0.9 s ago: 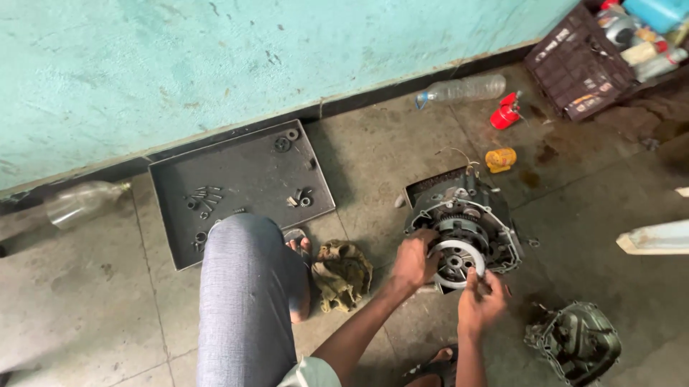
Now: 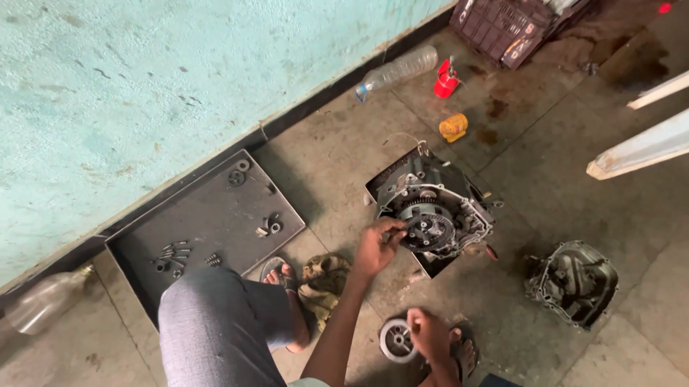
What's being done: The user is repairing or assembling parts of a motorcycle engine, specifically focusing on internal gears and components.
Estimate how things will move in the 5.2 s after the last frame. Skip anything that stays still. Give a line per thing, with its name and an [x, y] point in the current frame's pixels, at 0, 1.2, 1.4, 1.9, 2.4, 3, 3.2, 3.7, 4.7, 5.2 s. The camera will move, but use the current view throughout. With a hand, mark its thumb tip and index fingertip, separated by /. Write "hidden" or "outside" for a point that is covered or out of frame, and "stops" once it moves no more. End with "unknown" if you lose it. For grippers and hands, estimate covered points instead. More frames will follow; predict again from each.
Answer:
silver spoked clutch hub: [399, 340] [401, 330] [401, 330] [391, 324] [423, 306] [434, 311] stops
left hand: [404, 235]/[404, 228] [409, 239]/[413, 226] [407, 236]/[407, 224] [392, 242]/[389, 231] [367, 305]/[360, 289] [388, 346]/[376, 332] [380, 346]/[373, 330] [379, 256]/[365, 249] [410, 219]/[407, 193] [415, 225]/[414, 197]
right hand: [411, 317]/[411, 312] [437, 241]/[443, 233] [445, 242]/[448, 238] [386, 346]/[388, 300] [409, 318]/[435, 287] [394, 338]/[399, 310] [394, 334]/[401, 313] [455, 243]/[467, 241] [447, 226]/[460, 217] [455, 233]/[467, 223]

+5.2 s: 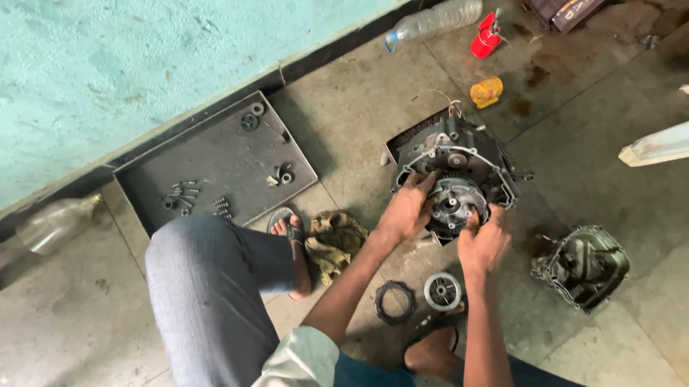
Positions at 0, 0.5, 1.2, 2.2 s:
geared clutch basket: [455, 206] [424, 252] [370, 286] [369, 303]
left hand: [430, 201]/[433, 171] [417, 262]/[412, 231] [352, 273]/[368, 243] [364, 312]/[365, 254]
right hand: [472, 215]/[487, 206] [447, 253]/[453, 243] [399, 274]/[393, 258] [425, 287]/[388, 272]

